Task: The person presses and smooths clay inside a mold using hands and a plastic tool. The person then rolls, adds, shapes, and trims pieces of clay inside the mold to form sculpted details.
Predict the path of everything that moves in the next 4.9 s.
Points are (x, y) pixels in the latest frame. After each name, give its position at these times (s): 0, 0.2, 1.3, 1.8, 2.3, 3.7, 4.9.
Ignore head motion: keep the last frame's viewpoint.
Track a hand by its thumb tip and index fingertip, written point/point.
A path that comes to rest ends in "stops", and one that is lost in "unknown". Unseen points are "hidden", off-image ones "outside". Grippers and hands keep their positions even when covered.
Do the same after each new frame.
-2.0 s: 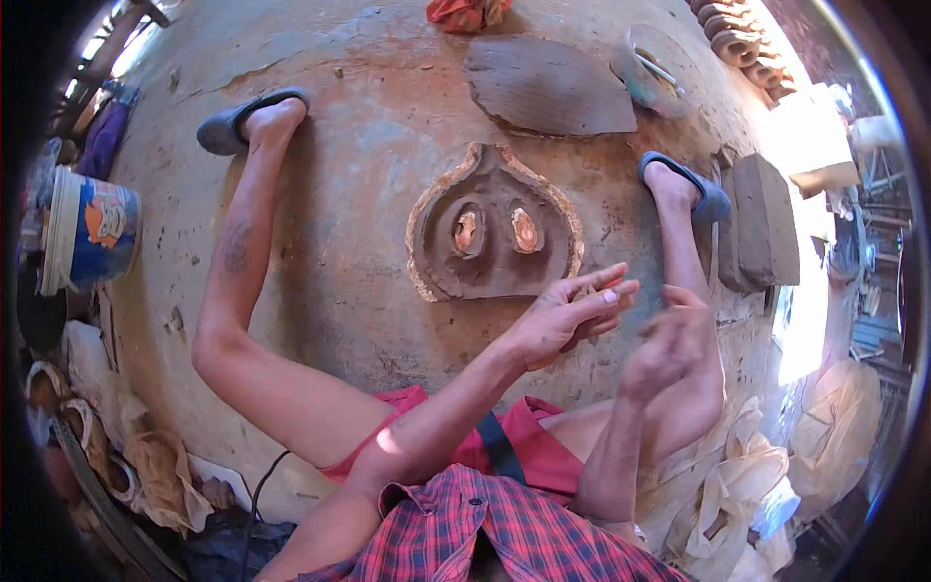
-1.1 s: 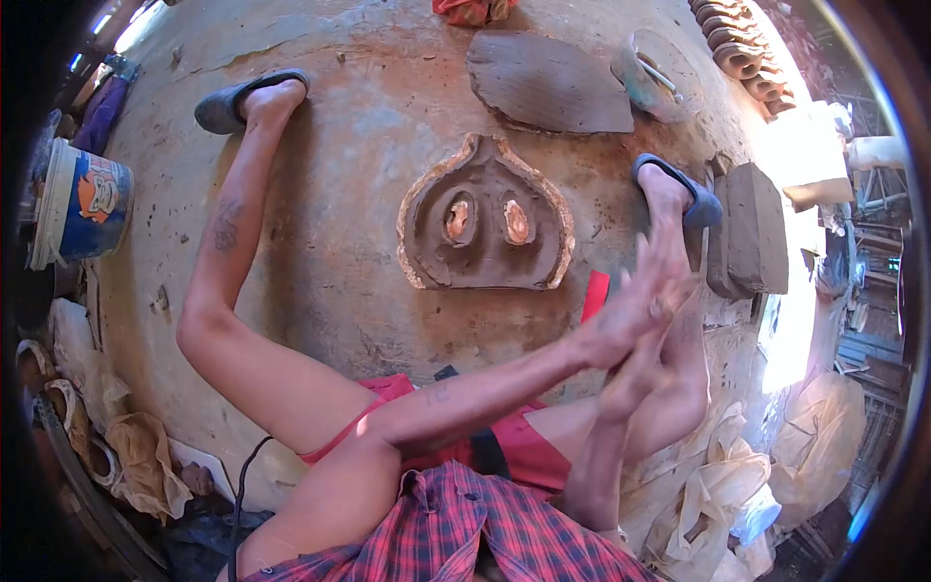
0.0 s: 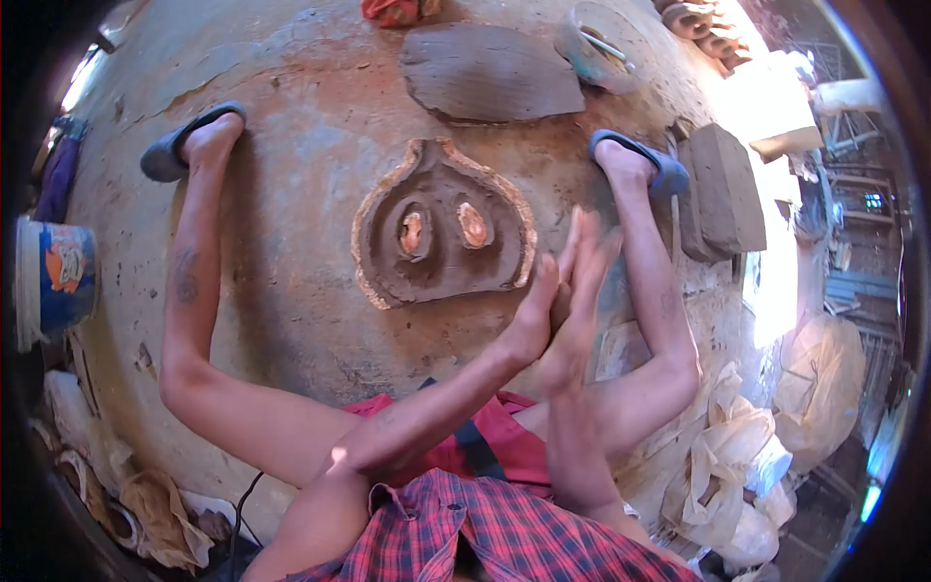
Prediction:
small rolled clay coil: (560, 303) (543, 291) (350, 221) (351, 225) (349, 229) (347, 245) (488, 264)
left hand: (523, 244)/(576, 214) (519, 235)/(579, 202) (359, 212)/(351, 193) (359, 212)/(356, 195) (360, 218)/(345, 198) (357, 229)/(344, 216) (493, 273)/(488, 266)
right hand: (585, 293)/(609, 223) (581, 271)/(606, 216) (472, 191)/(446, 185) (481, 197)/(457, 185) (496, 206)/(472, 187) (502, 244)/(496, 214) (500, 246)/(509, 247)

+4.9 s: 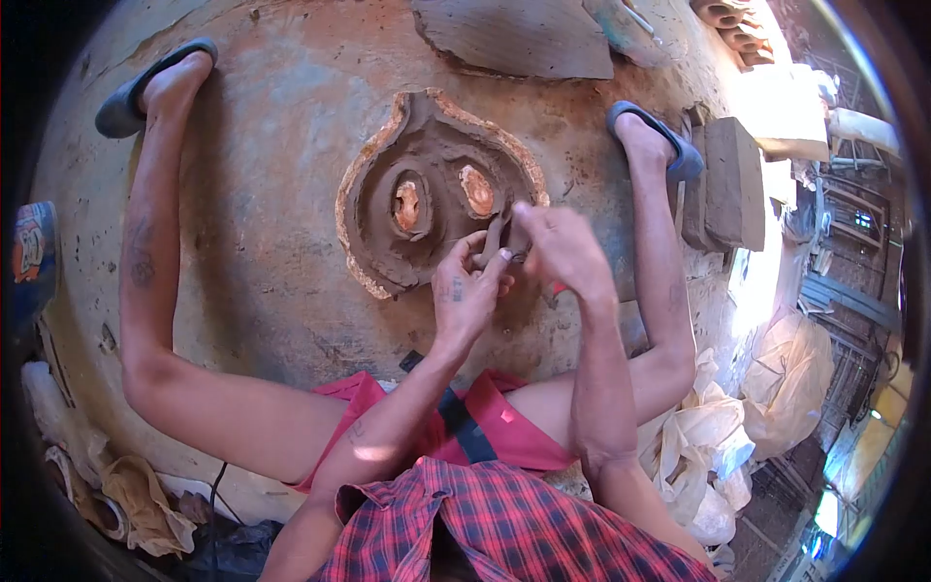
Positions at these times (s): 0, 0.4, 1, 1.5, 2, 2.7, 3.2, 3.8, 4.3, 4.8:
clay-lined mold with two oval holes: (441, 195) (438, 195) (438, 192) (439, 190) (441, 192) (440, 192) (435, 192) (428, 193) stops
small rolled clay coil: (493, 237) (479, 238) (468, 225) (465, 215) (454, 194) hidden hidden hidden hidden hidden
left hand: (499, 249)/(492, 238) (482, 253)/(467, 244) (459, 236)/(449, 221) (443, 213)/(447, 192) (435, 192)/(447, 170) (416, 150)/(417, 135) (329, 179)/(314, 161) (344, 189)/(322, 170) (350, 191)/(321, 173) (346, 211)/(333, 191)
right hand: (512, 220)/(518, 219) (501, 227)/(506, 135) (477, 237)/(513, 148) (464, 227)/(517, 150) (461, 207)/(519, 140) (446, 190)/(509, 132) (439, 176)/(500, 132) (435, 165)/(459, 151) (448, 126)/(461, 121) (469, 140)/(465, 118)

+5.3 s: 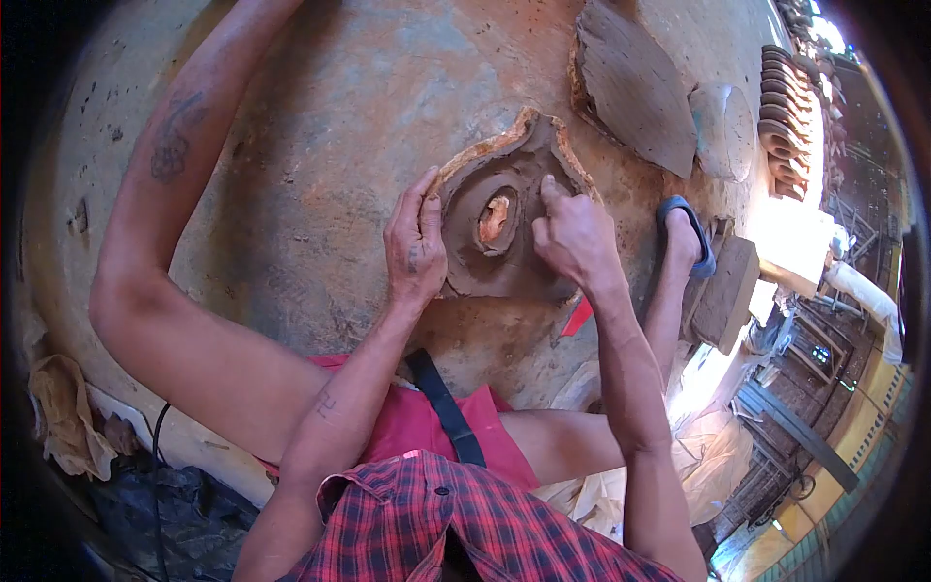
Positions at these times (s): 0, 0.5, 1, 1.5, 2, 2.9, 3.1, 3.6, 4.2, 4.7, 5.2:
clay-lined mold with two oval holes: (521, 217) (520, 211) (525, 206) (521, 206) (513, 210) (510, 210) (510, 208) (510, 207) (490, 194) (469, 171) (478, 185)
left hand: (432, 197)/(432, 171) (436, 164)/(440, 141) (451, 140)/(455, 115) (447, 144)/(450, 123) (433, 173)/(434, 150) (433, 172)/(429, 144) (438, 163)/(439, 136) (436, 162)/(439, 133) (432, 175)/(428, 146) (424, 184)/(430, 182) (423, 214)/(425, 214)
right hand: (546, 216)/(552, 180) (558, 226)/(546, 183) (555, 271)/(530, 215) (590, 274)/(605, 268) (568, 262)/(618, 250) (590, 257)/(591, 178) (606, 234)/(573, 178) (570, 314)/(576, 253) (685, 378)/(678, 375) (701, 458)/(698, 452) (674, 424)/(672, 420)

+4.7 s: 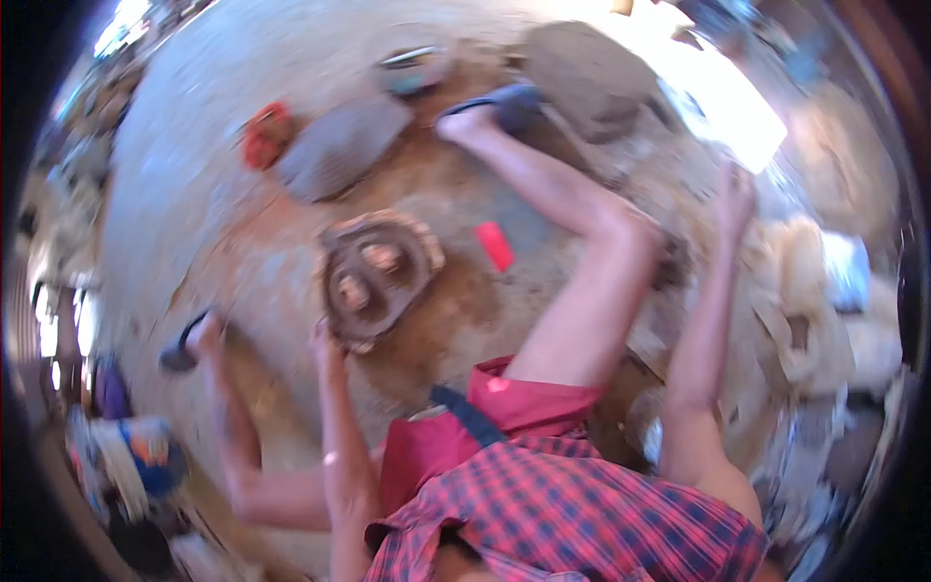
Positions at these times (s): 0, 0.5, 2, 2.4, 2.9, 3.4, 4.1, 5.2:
clay-lined mold with two oval holes: (375, 276) (374, 277) (228, 280) stops
clay slab on a second mold: (342, 148) (342, 148) (334, 151) (361, 242) (374, 289) (360, 288) (346, 287) (345, 290)
left hand: (324, 319)/(332, 313) (332, 329)/(349, 325) (303, 179)/(292, 181) (325, 284)/(315, 281) (302, 300)/(310, 290) (312, 290)/(287, 268) (318, 304)/(285, 276) (321, 315)/(287, 295)
right hand: (730, 162)/(732, 162) (683, 183)/(690, 181) (377, 127)/(417, 103) (423, 222)/(458, 205) (395, 216)/(408, 208) (377, 236)/(372, 210) (311, 276)/(312, 231) (301, 235)/(306, 207)

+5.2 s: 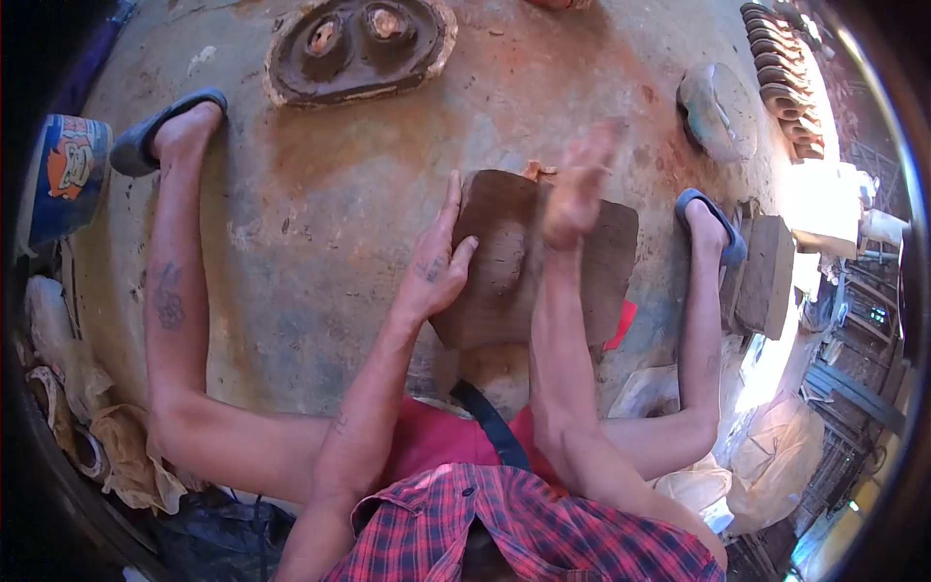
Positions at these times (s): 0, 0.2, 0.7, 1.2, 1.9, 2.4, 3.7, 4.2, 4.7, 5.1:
left hand: (471, 246)/(453, 175) (474, 237)/(452, 167) (428, 204)/(434, 176) (398, 237)/(425, 208) (388, 235)/(416, 203) (380, 225)/(413, 192) (399, 204)/(426, 182) (411, 181)/(447, 168) (420, 185)/(453, 174) (421, 225)/(440, 210)
right hand: (578, 168)/(588, 131) (569, 208)/(584, 156) (471, 236)/(495, 209) (425, 264)/(492, 179) (517, 175)/(589, 155) (442, 283)/(482, 192) (637, 286)/(630, 220) (616, 210)/(584, 190) (589, 214)/(566, 201) (602, 243)/(602, 213)

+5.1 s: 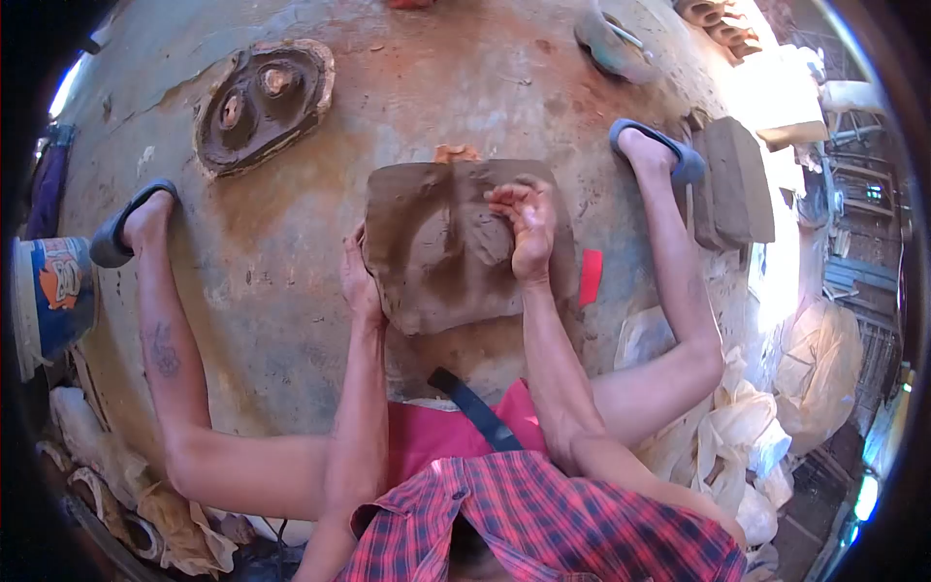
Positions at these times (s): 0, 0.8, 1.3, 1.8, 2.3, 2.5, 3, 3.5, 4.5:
red plastic scraper: (589, 276) (589, 276) (589, 276) (589, 276) (589, 276) (589, 276) (591, 273) (468, 162) (407, 228)
left hand: (349, 241)/(368, 222) (334, 253)/(361, 228) (334, 255)/(358, 230) (338, 252)/(362, 230) (344, 250)/(366, 232) (344, 247)/(366, 228) (403, 184)/(377, 149) (425, 189)/(420, 166) (406, 184)/(401, 164)
right hand: (517, 198)/(511, 171) (467, 220)/(473, 200) (418, 265)/(450, 206) (427, 217)/(462, 123) (423, 122)/(448, 91) (501, 121)/(519, 95) (588, 280)/(605, 269) (482, 169)/(478, 154) (426, 224)/(417, 208)

